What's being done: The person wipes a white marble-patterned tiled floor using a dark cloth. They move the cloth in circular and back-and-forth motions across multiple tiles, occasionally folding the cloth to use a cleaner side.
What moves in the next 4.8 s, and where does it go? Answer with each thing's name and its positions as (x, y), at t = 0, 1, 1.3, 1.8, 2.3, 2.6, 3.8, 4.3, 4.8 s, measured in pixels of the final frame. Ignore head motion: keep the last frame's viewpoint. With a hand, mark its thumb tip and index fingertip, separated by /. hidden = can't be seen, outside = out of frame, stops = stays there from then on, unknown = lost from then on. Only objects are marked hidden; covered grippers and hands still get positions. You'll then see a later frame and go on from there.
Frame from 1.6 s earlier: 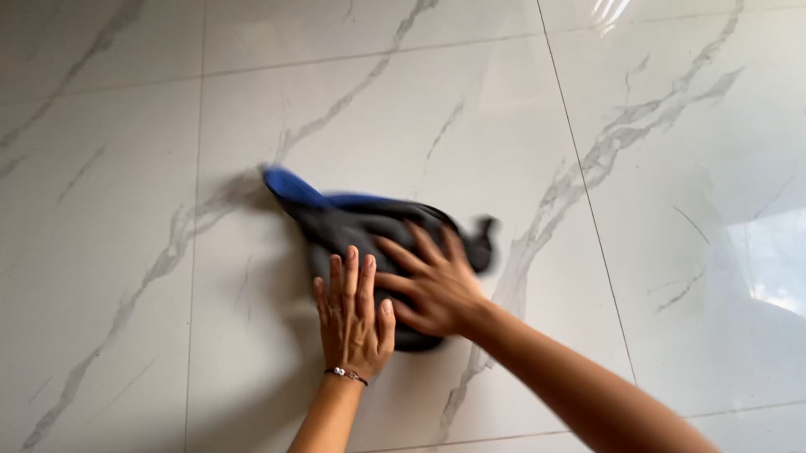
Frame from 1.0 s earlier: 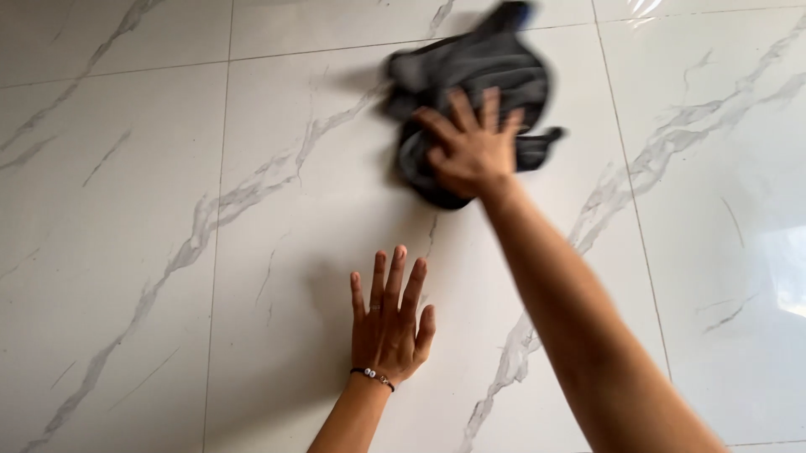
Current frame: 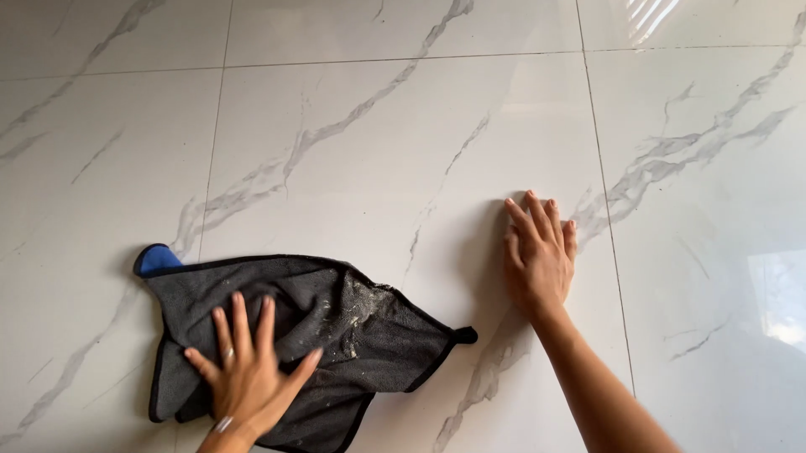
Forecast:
dark gray and blue cloth: (296, 342) (294, 164) (437, 222) (364, 106) (519, 123) (521, 149) (736, 219) (674, 108) (536, 29)
left hand: (318, 353)/(268, 299) (326, 164)/(318, 129) (444, 250)/(455, 210) (414, 105)/(404, 103) (410, 194)/(391, 158) (413, 192)/(398, 155) (421, 182)/(410, 147) (422, 176)/(411, 136) (418, 160)/(407, 123)
right hand: (511, 235)/(509, 202) (492, 211)/(497, 166) (500, 193)/(508, 149) (511, 180)/(531, 131) (494, 178)/(497, 154) (463, 166)/(459, 130) (661, 223)/(682, 172) (614, 92)/(630, 58) (479, 38)/outside

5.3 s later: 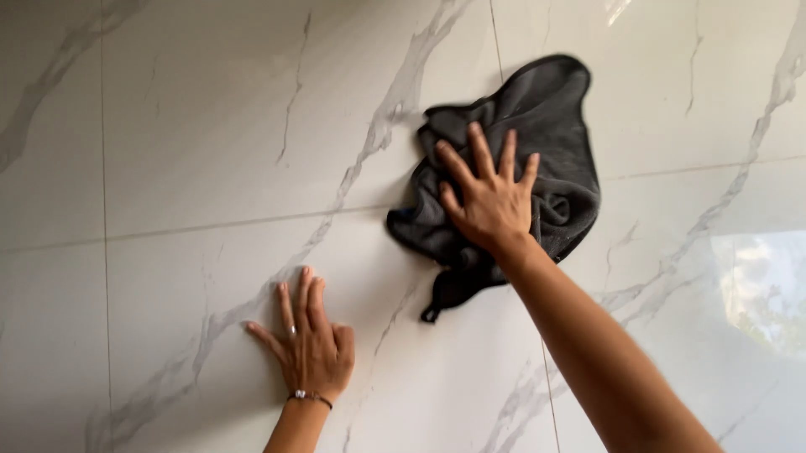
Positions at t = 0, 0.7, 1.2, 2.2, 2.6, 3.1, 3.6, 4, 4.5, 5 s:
dark gray and blue cloth: (501, 182) (436, 154) (467, 171) (601, 116) (681, 208) (739, 263) outside outside outside outside
left hand: (336, 332)/(320, 281) (345, 170)/(336, 135) (344, 161)/(338, 127) (361, 171)/(354, 132) (626, 179)/(641, 144) (641, 208)/(670, 176) (653, 214)/(678, 186) (783, 259)/outside outside outside
right hand: (440, 190)/(441, 142) (387, 163)/(369, 134) (418, 162)/(421, 125) (566, 114)/(571, 77) (634, 200)/(637, 165) (683, 260)/(694, 222) outside outside outside outside

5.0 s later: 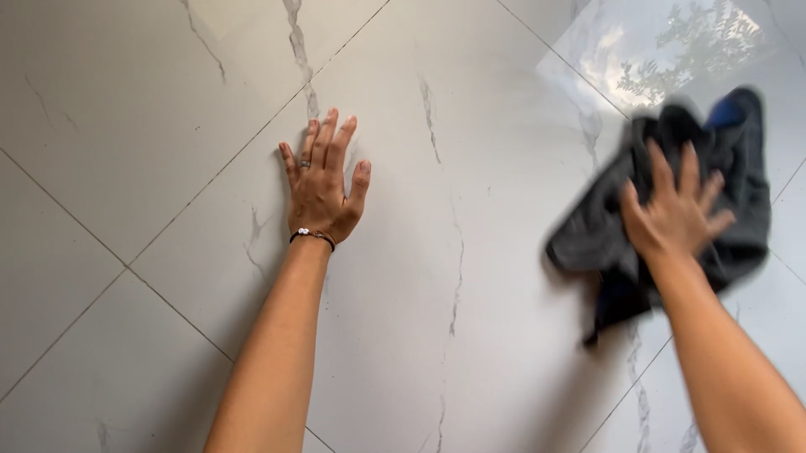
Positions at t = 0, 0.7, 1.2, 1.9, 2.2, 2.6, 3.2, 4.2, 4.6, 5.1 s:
dark gray and blue cloth: (667, 211) (690, 222) (541, 224) (336, 142) (252, 36) (363, 31) (249, 35) outside (115, 4) outside
left hand: (362, 164)/(352, 120) (367, 165)/(354, 121) (358, 162)/(351, 115) (379, 167)/(359, 113) (287, 23)/outside (402, 55)/outside (293, 64)/(273, 4) outside (148, 13)/outside outside
right hand: (628, 187)/(654, 145) (650, 197)/(679, 154) (503, 241)/(497, 198) (479, 96)/(487, 55) (486, 73)/(494, 36) (495, 44)/(494, 3) outside outside outside outside

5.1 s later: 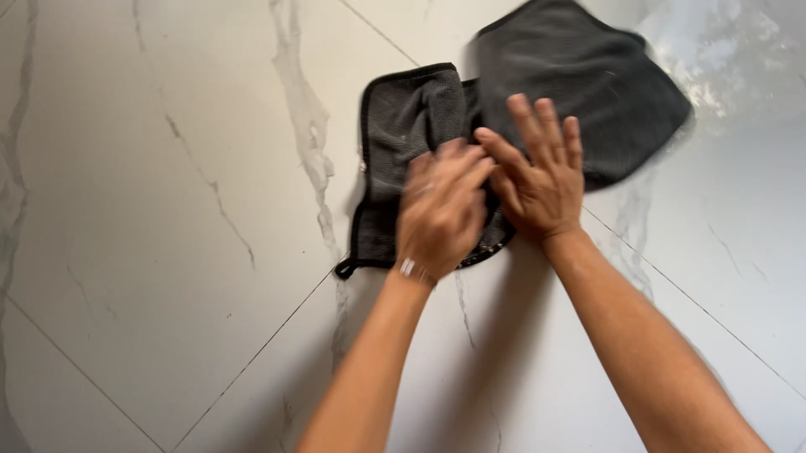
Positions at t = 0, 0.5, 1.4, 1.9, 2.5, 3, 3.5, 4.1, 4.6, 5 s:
dark gray and blue cloth: (504, 138) (604, 137) outside outside outside outside outside outside outside outside
left hand: (475, 190)/(490, 161) (487, 282)/(480, 231) (499, 287)/(503, 241) (736, 244)/(779, 203) outside outside outside outside outside outside
right hand: (490, 166)/(482, 128) (581, 141)/(592, 100) outside (760, 323)/(784, 298) (786, 417)/outside outside outside outside outside outside

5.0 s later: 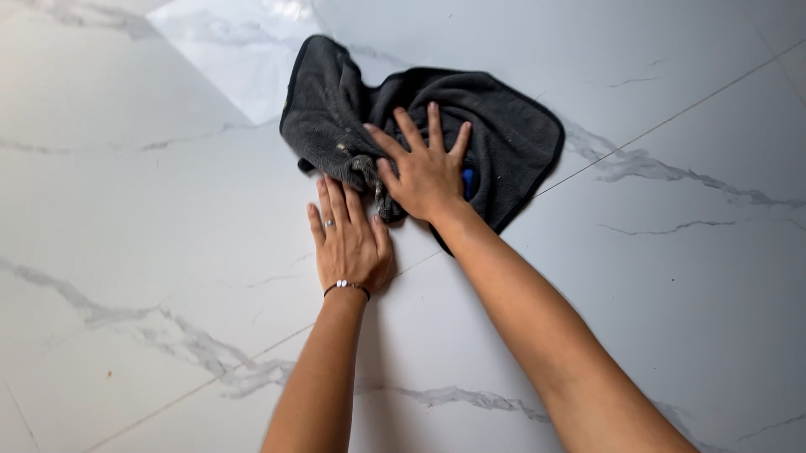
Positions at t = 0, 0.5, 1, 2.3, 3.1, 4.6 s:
dark gray and blue cloth: (422, 141) (461, 184) (470, 193) (536, 213) (489, 245) (545, 266)
left hand: (378, 220)/(348, 182) (373, 221)/(345, 176) (373, 218)/(347, 174) (370, 212)/(365, 175) (388, 221)/(396, 192) (599, 289)/(581, 217)
right hand: (380, 161)/(368, 129) (405, 191)/(401, 165) (443, 218)/(435, 179) (471, 199)/(486, 167) (433, 286)/(426, 251) (697, 286)/(715, 259)

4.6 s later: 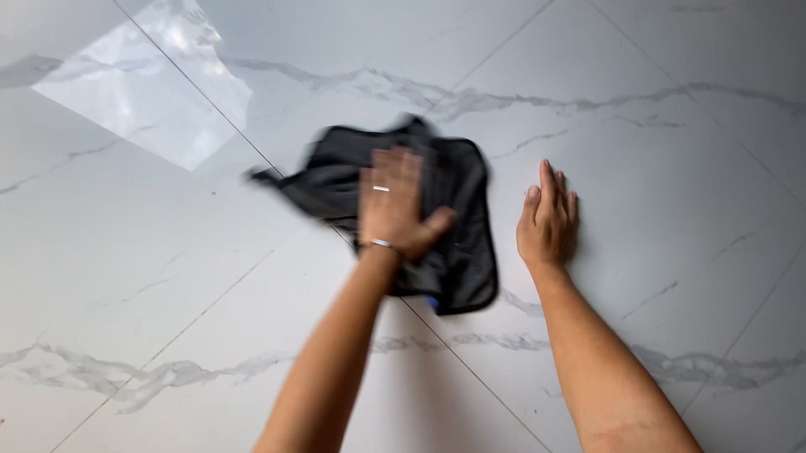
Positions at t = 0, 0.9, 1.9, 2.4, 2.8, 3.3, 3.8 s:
dark gray and blue cloth: (397, 208) (457, 245) (343, 136) (394, 202) (452, 103) (513, 101) (512, 84)
left hand: (450, 216)/(414, 154) (469, 289)/(489, 230) (371, 135)/(367, 89) (398, 222)/(410, 173) (485, 104)/(472, 60) (551, 117)/(542, 72) (551, 83)/(545, 46)
right hand: (535, 191)/(545, 164) (562, 193)/(570, 162) (561, 180)/(569, 160) (561, 181)/(570, 156) (565, 174)/(575, 147) (547, 187)/(561, 175) (601, 134)/(603, 119)

